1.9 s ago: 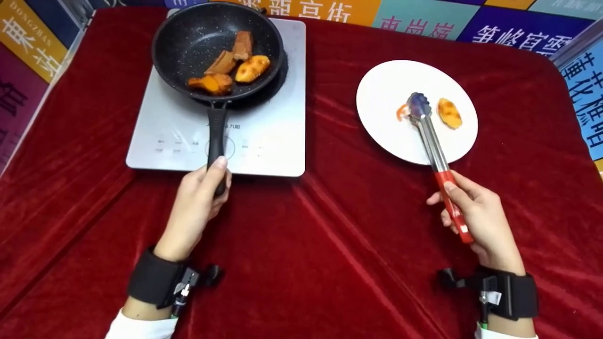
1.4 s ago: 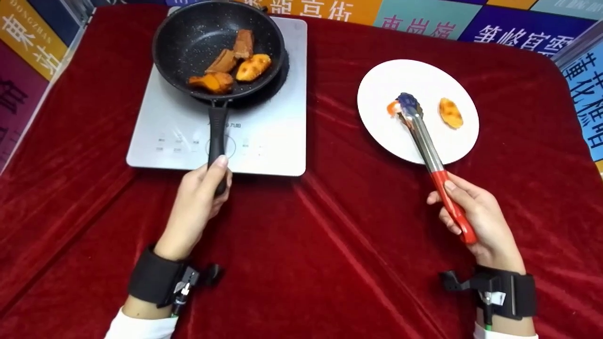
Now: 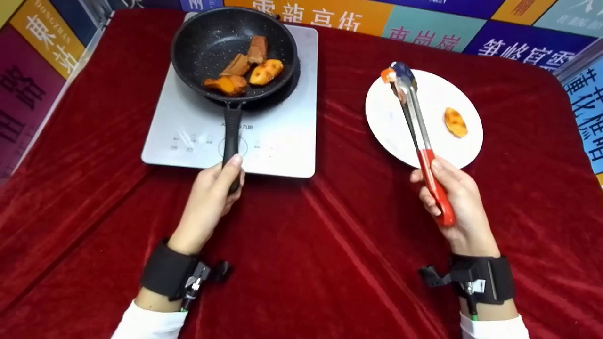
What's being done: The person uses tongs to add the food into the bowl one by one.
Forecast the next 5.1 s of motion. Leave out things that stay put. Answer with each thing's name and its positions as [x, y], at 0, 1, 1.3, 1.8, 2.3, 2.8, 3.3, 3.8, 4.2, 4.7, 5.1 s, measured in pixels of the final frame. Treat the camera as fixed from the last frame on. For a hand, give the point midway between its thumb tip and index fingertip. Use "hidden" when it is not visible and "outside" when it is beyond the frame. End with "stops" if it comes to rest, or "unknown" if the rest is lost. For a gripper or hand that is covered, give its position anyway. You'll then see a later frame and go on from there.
metal tongs with red handles: [423, 144] [334, 93] [324, 91] [318, 85] [315, 87] [315, 84] [349, 71] [395, 68] [427, 63] [435, 69] [422, 83]
red and white shrimp: [389, 75] [296, 25] [285, 26] [280, 22] [277, 30] [279, 44] stops
right hand: [434, 156] [347, 102] [336, 99] [330, 95] [325, 97] [326, 94] [354, 80] [390, 79] [415, 76] [435, 80] [423, 107]

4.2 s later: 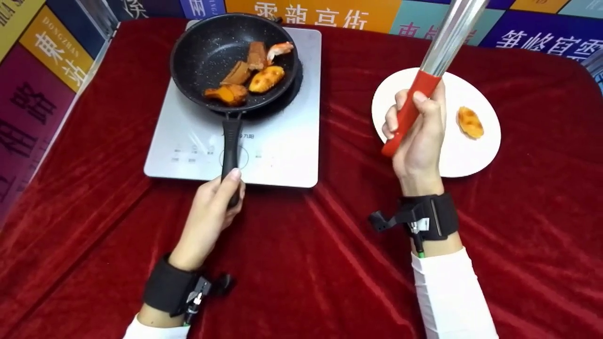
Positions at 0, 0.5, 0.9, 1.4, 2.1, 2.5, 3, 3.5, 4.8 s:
metal tongs with red handles: [434, 66] [443, 72] [428, 88] [440, 114] [495, 135] [508, 154] [511, 166] [508, 169] [510, 181]
right hand: [422, 79] [443, 83] [429, 115] [456, 143] [522, 173] [548, 187] [547, 195] [542, 194] [516, 193]

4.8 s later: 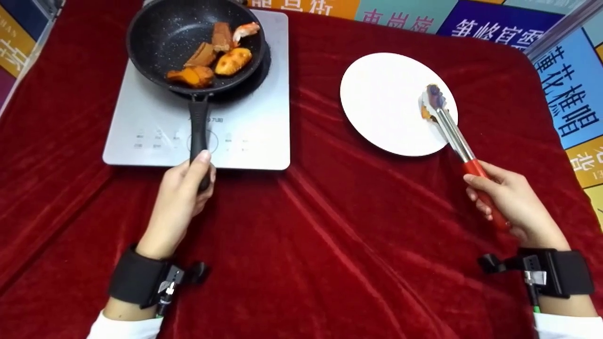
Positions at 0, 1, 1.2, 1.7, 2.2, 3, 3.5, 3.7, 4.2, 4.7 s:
metal tongs with red handles: [465, 155] [456, 151] [450, 145] [427, 122] [367, 93] [264, 82] [252, 85] [237, 95] [219, 105] [213, 108]
golden grilled chicken wing: [429, 106] [417, 98] [413, 91] [392, 58] [323, 19] [208, 10] [192, 15] [174, 30] [153, 48] [158, 63]
right hand: [471, 166] [460, 164] [454, 159] [431, 138] [372, 118] [276, 106] [263, 111] [250, 114] [233, 125] [231, 125]

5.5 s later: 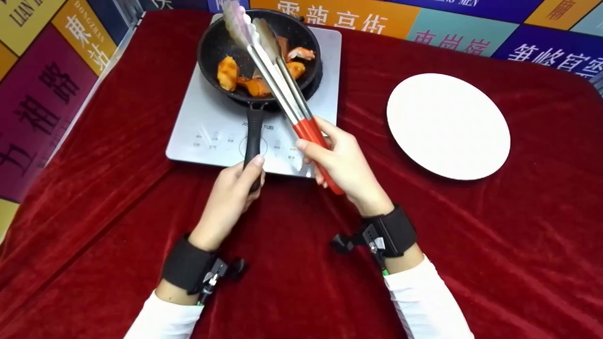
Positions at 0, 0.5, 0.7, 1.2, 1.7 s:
metal tongs with red handles: [292, 104] [332, 108] [357, 120] [392, 153] [398, 175]
right hand: [304, 126] [340, 127] [364, 137] [409, 172] [416, 196]

